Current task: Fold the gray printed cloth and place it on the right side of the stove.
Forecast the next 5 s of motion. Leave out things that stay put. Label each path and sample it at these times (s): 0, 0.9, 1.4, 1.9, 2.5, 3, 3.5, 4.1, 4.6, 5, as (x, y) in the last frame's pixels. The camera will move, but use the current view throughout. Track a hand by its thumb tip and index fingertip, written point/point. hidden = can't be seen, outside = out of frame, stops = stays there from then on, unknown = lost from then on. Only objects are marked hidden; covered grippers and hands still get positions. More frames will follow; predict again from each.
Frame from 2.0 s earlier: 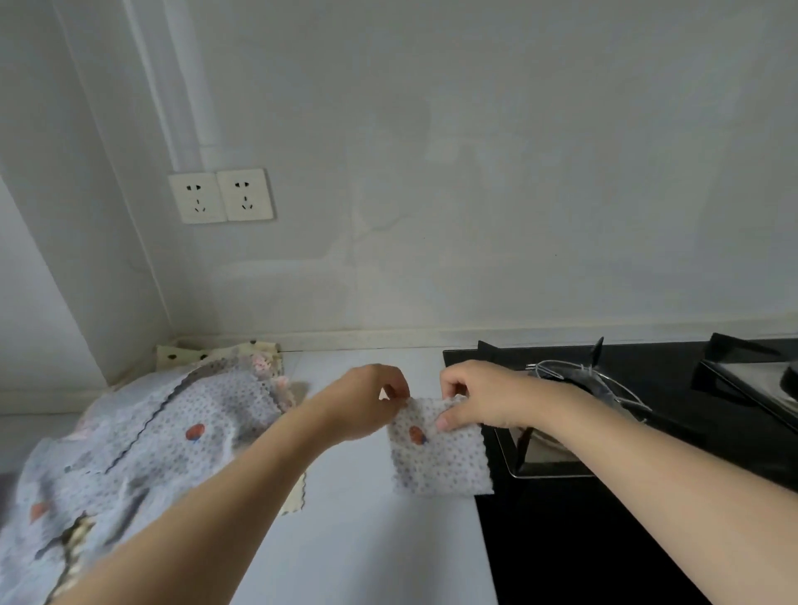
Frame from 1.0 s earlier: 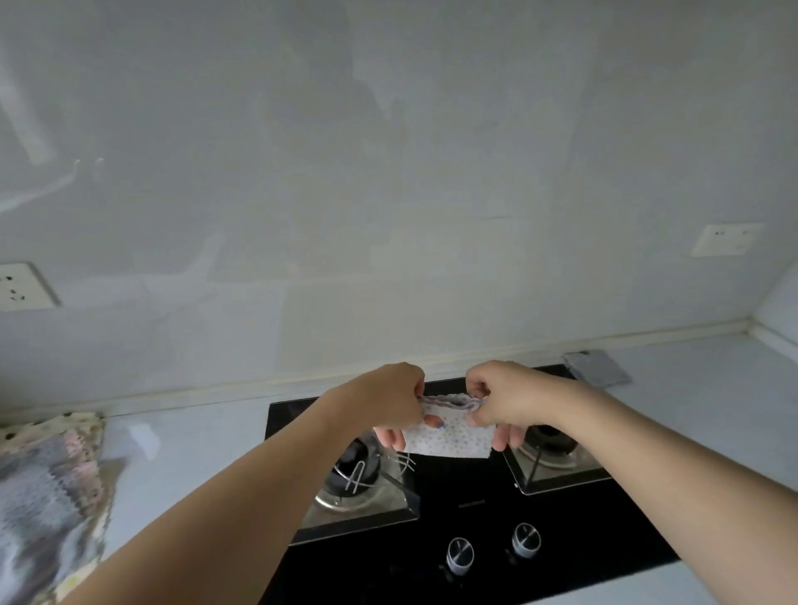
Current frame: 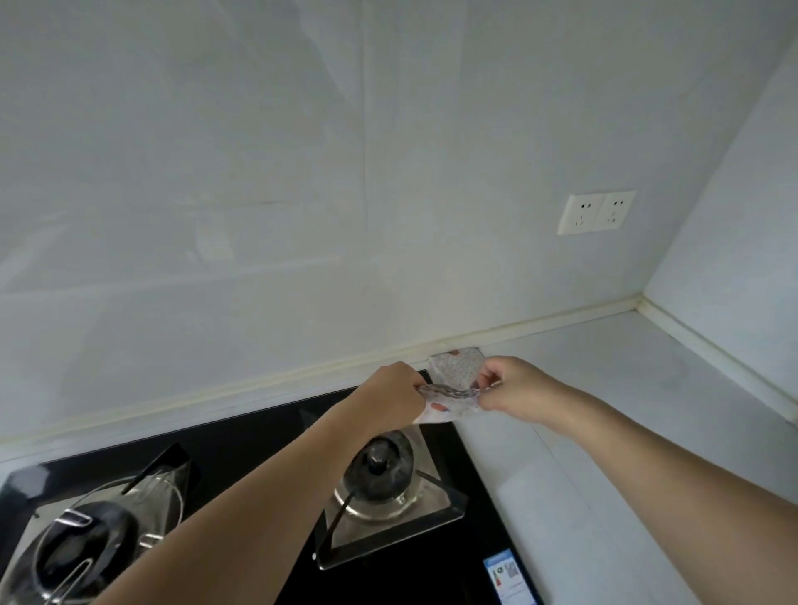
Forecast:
gray printed cloth: (449, 403) (464, 364) (462, 370) (462, 370) (462, 370) hidden hidden hidden hidden hidden
left hand: (406, 397)/(419, 411) (470, 374)/(455, 366) (430, 354)/(420, 341) (222, 386)/(217, 347) outside outside outside outside outside outside
right hand: (485, 402)/(485, 393) (494, 385)/(492, 380) (464, 362)/(454, 344) (284, 392)/(287, 338) outside outside outside outside outside outside

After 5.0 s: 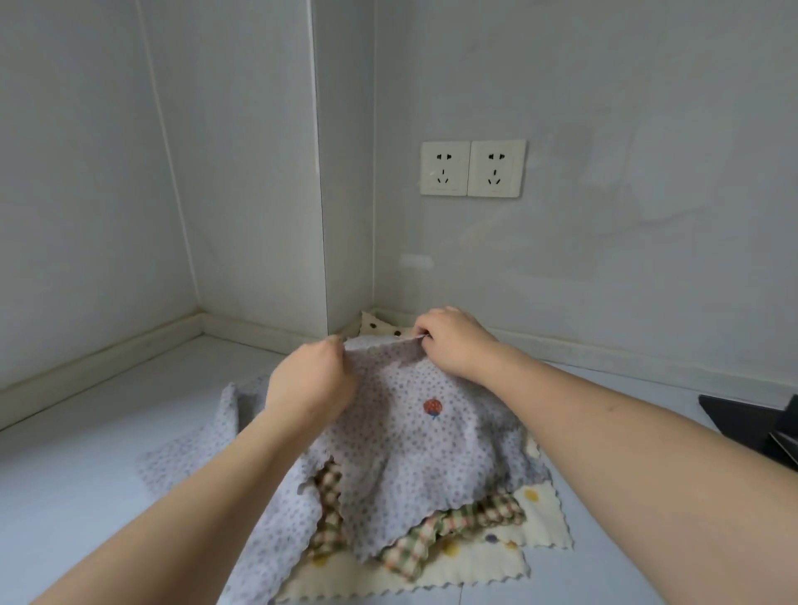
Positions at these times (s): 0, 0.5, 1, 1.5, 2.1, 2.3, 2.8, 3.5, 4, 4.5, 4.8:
gray printed cloth: (418, 437) (461, 378) (570, 325) outside (607, 550) (599, 554) (600, 560) (586, 468) (630, 460) (618, 531) outside
left hand: (334, 353)/(335, 363) (422, 259)/(439, 274) (558, 207)/(569, 227) outside (546, 495)/(553, 516) (542, 496)/(543, 504) (541, 503)/(541, 504) (514, 421)/(524, 437) (597, 457)/(604, 456) (599, 465)/(588, 478) (537, 564)/(525, 523)
right hand: (428, 333)/(415, 338) (599, 290)/(587, 295) outside/(774, 252) outside (782, 524)/(760, 524) (743, 528)/(747, 531) (747, 548)/(747, 548) outside outside outside outside

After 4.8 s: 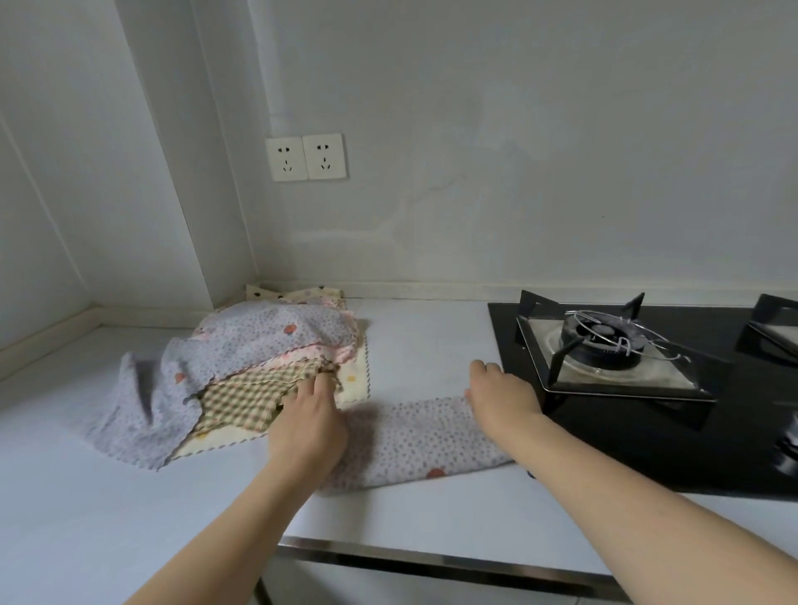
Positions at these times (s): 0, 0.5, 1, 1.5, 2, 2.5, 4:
gray printed cloth: (411, 442) (411, 442) (389, 453) (399, 449) (392, 457) (412, 443) (424, 418)
left hand: (330, 402)/(327, 385) (392, 436)/(372, 399) (344, 436)/(339, 424) (294, 487)/(353, 449) (282, 502)/(331, 458) (353, 442)/(354, 451) (409, 381)/(413, 380)
right hand: (480, 390)/(477, 373) (436, 420)/(447, 389) (425, 405)/(428, 369) (331, 563)/(368, 505) (365, 535)/(391, 539) (399, 469)/(433, 497) (465, 401)/(457, 391)

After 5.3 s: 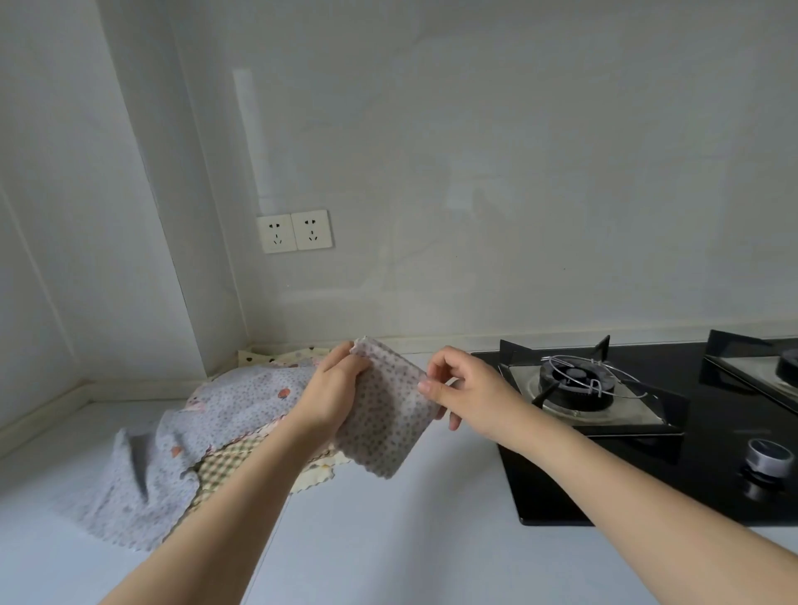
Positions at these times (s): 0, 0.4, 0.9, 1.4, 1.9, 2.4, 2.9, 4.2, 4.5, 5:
gray printed cloth: (385, 407) (385, 406) (393, 394) (379, 377) (404, 373) (437, 373) (432, 373) outside outside outside
left hand: (366, 358)/(373, 366) (369, 353)/(370, 355) (361, 334)/(360, 347) (353, 309)/(352, 316) (360, 304)/(360, 325) (400, 314)/(401, 326) (410, 338)/(412, 344) outside outside outside
right hand: (416, 384)/(427, 381) (429, 399)/(438, 396) (427, 355)/(433, 347) (406, 374)/(403, 379) (453, 325)/(440, 329) (489, 314)/(479, 334) (453, 335)/(450, 334) outside outside outside

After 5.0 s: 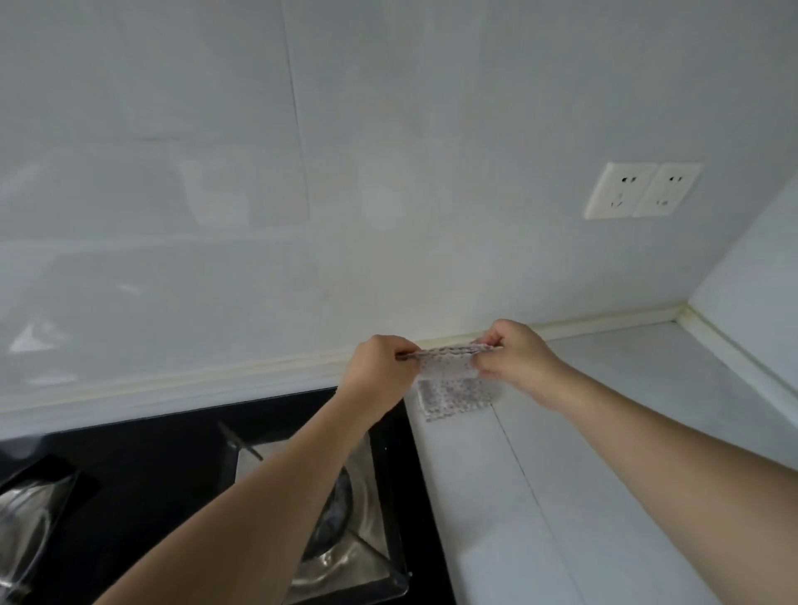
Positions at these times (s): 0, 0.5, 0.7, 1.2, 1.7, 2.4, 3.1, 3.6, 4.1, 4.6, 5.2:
gray printed cloth: (449, 363) (441, 372) (441, 373) (436, 377) (436, 377) (436, 377) hidden hidden hidden hidden hidden
left hand: (408, 356)/(423, 355) (435, 398)/(439, 388) (436, 405)/(438, 392) (386, 360)/(379, 344) (89, 412)/(98, 378) outside outside outside outside outside outside
right hand: (475, 364)/(483, 352) (482, 393)/(476, 385) (476, 400)/(477, 388) (439, 368)/(434, 343) (145, 428)/(160, 366) outside outside outside outside outside outside

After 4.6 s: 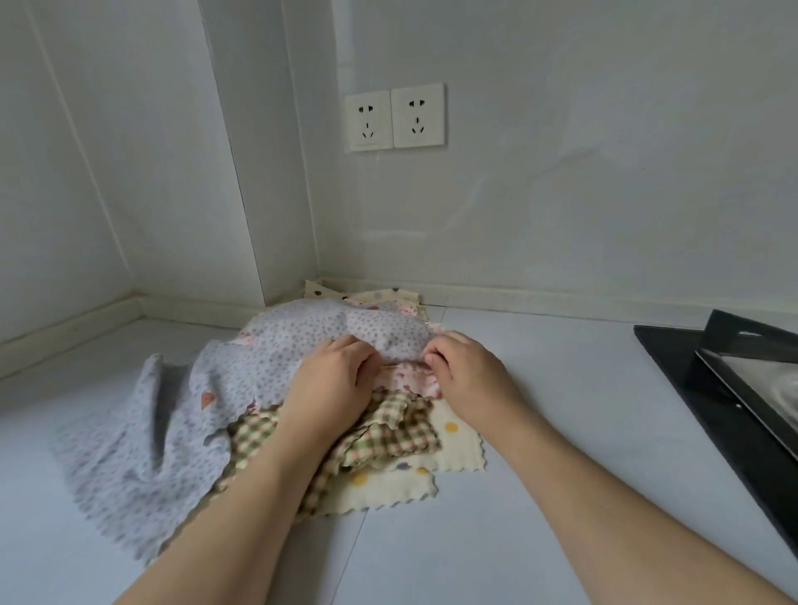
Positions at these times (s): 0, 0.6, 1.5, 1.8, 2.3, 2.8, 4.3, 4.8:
gray printed cloth: (343, 337) (353, 320) (441, 288) (603, 337) (526, 540) (541, 581) outside outside
left hand: (376, 355)/(376, 365) (383, 340)/(378, 328) (293, 134)/(321, 162) (282, 5)/(319, 100) (406, 361)/(389, 389) outside outside outside
right hand: (430, 352)/(427, 363) (466, 300)/(458, 300) (645, 158)/(624, 138) outside (702, 401)/(691, 397) outside outside outside

